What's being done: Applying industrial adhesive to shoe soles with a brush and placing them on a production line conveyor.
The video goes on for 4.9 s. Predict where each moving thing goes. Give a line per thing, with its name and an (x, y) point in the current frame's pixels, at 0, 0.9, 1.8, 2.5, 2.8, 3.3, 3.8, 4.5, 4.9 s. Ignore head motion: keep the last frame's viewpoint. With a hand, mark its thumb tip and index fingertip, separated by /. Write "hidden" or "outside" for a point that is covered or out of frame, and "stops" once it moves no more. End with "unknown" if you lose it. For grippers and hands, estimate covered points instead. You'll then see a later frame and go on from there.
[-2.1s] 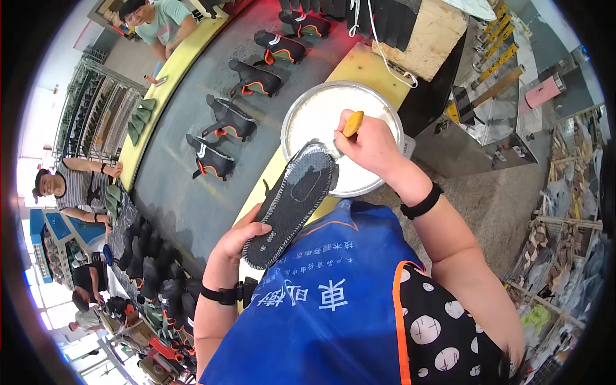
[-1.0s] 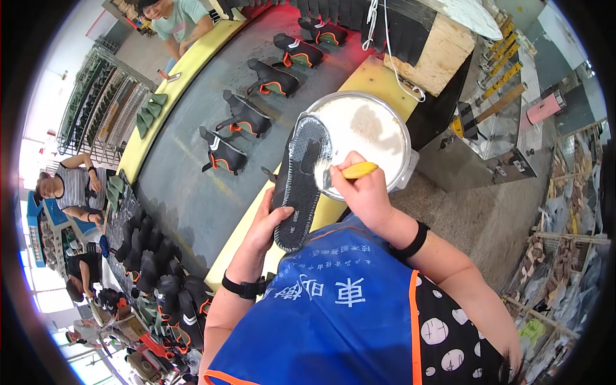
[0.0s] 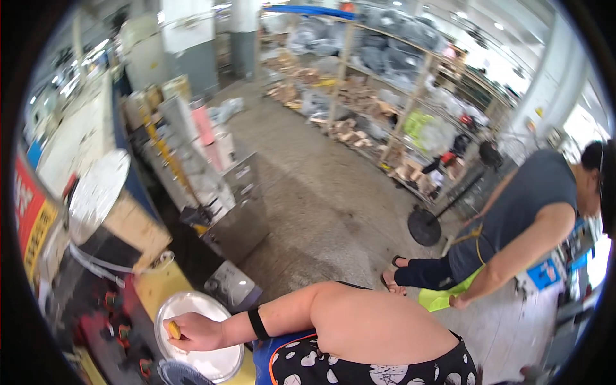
yellow-handled glue brush: (174, 331) (177, 310) (191, 298) (153, 266) (124, 300) (119, 334) (137, 323) (149, 326) (183, 313)
black shoe with orange trim: (181, 374) (181, 359) outside outside outside stops
left hand: (212, 372)/(198, 363) (211, 346)/(208, 336) outside outside outside unknown
right hand: (172, 340)/(178, 334) (170, 319)/(174, 314) (184, 296)/(186, 297) (148, 271)/(149, 269) (123, 303)/(119, 295) (110, 334)/(113, 334) (127, 323)/(129, 319) (141, 325)/(142, 325) (178, 315)/(179, 312)

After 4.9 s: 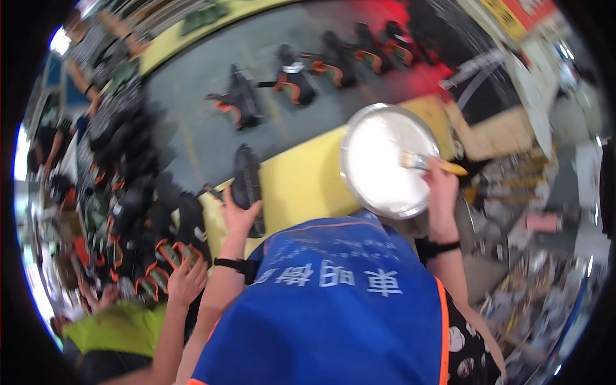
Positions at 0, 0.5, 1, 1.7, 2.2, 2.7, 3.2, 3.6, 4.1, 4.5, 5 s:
yellow-handled glue brush: (431, 164) (402, 171) (433, 175) (413, 185) (425, 165) (420, 182) (434, 182) (412, 204) (450, 171) (470, 188) (450, 175)
black shoe with orange trim: (246, 189) (277, 187) (346, 200) (343, 205) (339, 194) (342, 173) (348, 178) (348, 176) (354, 188) (402, 147) hidden
left hand: (259, 204)/(226, 185) (261, 197)/(275, 191) (335, 200)/(338, 186) (331, 200)/(338, 197) (320, 203)/(331, 173) (326, 191)/(330, 146) (330, 197)/(339, 149) (330, 195)/(340, 150) (333, 208)/(348, 168) (412, 190)/(419, 170) (424, 188)/(425, 181)
right hand: (433, 159)/(431, 158) (397, 170)/(403, 170) (424, 177)/(428, 171) (403, 186)/(407, 178) (418, 158)/(422, 165) (412, 172)/(416, 181) (425, 171)/(429, 179) (402, 194)/(407, 203) (437, 158)/(442, 156) (463, 178)/(464, 182) (442, 165)/(449, 170)

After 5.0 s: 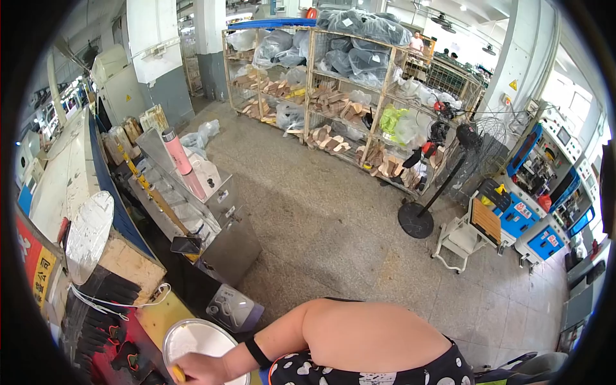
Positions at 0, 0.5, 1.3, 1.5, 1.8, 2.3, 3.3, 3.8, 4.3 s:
yellow-handled glue brush: (179, 373) (172, 332) (167, 322) (169, 311) (170, 332) (166, 325) (167, 355) (201, 350) (179, 345)
left hand: (201, 368)/(198, 355) outside/(196, 378) outside outside outside outside outside outside outside
right hand: outside/(177, 377) (161, 339)/(164, 339) (159, 317)/(165, 318) (161, 306)/(167, 309) (163, 328)/(168, 329) (159, 320)/(163, 324) (159, 352)/(165, 353) (204, 356)/(201, 350) (181, 354)/(179, 350)

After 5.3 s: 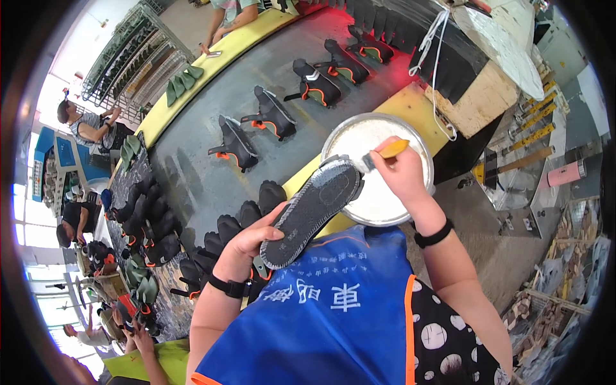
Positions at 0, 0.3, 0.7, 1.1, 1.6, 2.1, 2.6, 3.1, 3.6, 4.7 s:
yellow-handled glue brush: (382, 155) (373, 153) (379, 158) (379, 159) (357, 173) (336, 159) (407, 119) (429, 130) (399, 101) (330, 116)
black shoe with white chevrons: (311, 212) (309, 210) (305, 204) (305, 198) (305, 198) (307, 215) (246, 188) (228, 160) (240, 149) (240, 149)
left hand: (281, 236)/(301, 204) (278, 242)/(295, 200) (278, 241)/(288, 192) (282, 238)/(290, 189) (281, 241)/(287, 190) (271, 240)/(293, 204) (221, 220)/(230, 193) (234, 165)/(211, 165) (203, 190)/(191, 191) (161, 260)/(158, 262)
right hand: (372, 154)/(376, 153) (359, 151)/(369, 156) (368, 150)/(377, 160) (365, 153)/(374, 162) (345, 170)/(357, 178) (326, 166)/(327, 158) (411, 112)/(409, 113) (429, 119)/(430, 125) (394, 93)/(396, 95) (328, 107)/(330, 110)

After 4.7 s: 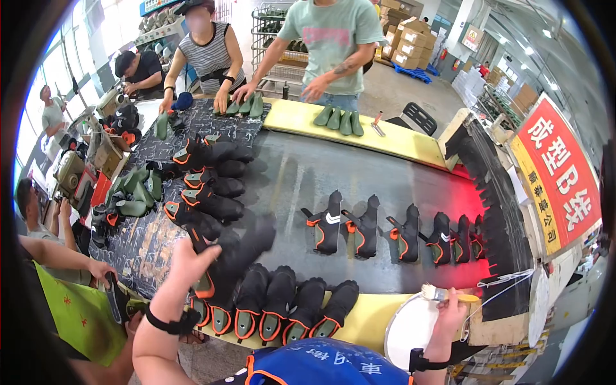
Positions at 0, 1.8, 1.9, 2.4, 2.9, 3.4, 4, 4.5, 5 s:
yellow-handled glue brush: (449, 295) (465, 314) (465, 314) (465, 314) (465, 314) (455, 322) (423, 334) (457, 343) (446, 350)
black shoe with orange trim: (234, 258) (270, 303) (270, 303) (271, 303) (271, 304) (283, 301) (356, 316) (394, 344) (395, 350)
left hand: (216, 253)/(208, 248) (270, 322)/(246, 286) (270, 322)/(246, 286) (271, 323)/(247, 287) (272, 324)/(247, 286) (277, 306)/(286, 300) (351, 315)/(358, 325) (396, 346)/(394, 330) (399, 354)/(397, 337)
right hand: (454, 290)/(453, 292) (472, 313)/(465, 308) (472, 313)/(466, 307) (474, 313)/(466, 306) (472, 313)/(466, 307) (458, 317)/(454, 315) (419, 333)/(422, 334) (452, 339)/(454, 338) (439, 354)/(444, 349)

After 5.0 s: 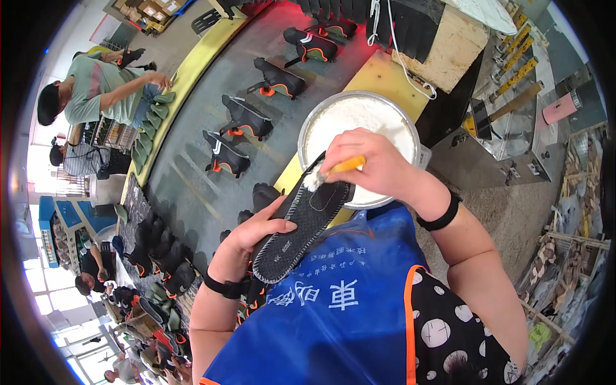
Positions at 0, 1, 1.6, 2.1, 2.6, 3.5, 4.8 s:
yellow-handled glue brush: (337, 169) (342, 180) (318, 161) (311, 159) (325, 167) (357, 129) (336, 97)
black shoe with orange trim: (301, 218) (289, 205) (286, 229) (284, 231) (271, 214) (194, 199) (205, 184)
left hand: (291, 228)/(303, 199) (279, 219)/(287, 187) (266, 225)/(291, 227) (266, 230)/(288, 228) (260, 225)/(275, 197) (209, 214)/(180, 202) (295, 221)/(270, 208)
right hand: (334, 183)/(330, 173) (323, 178)/(332, 181) (306, 180)/(300, 170) (310, 169)/(310, 163) (310, 166)/(321, 173) (352, 117)/(353, 123) (329, 104)/(331, 100)

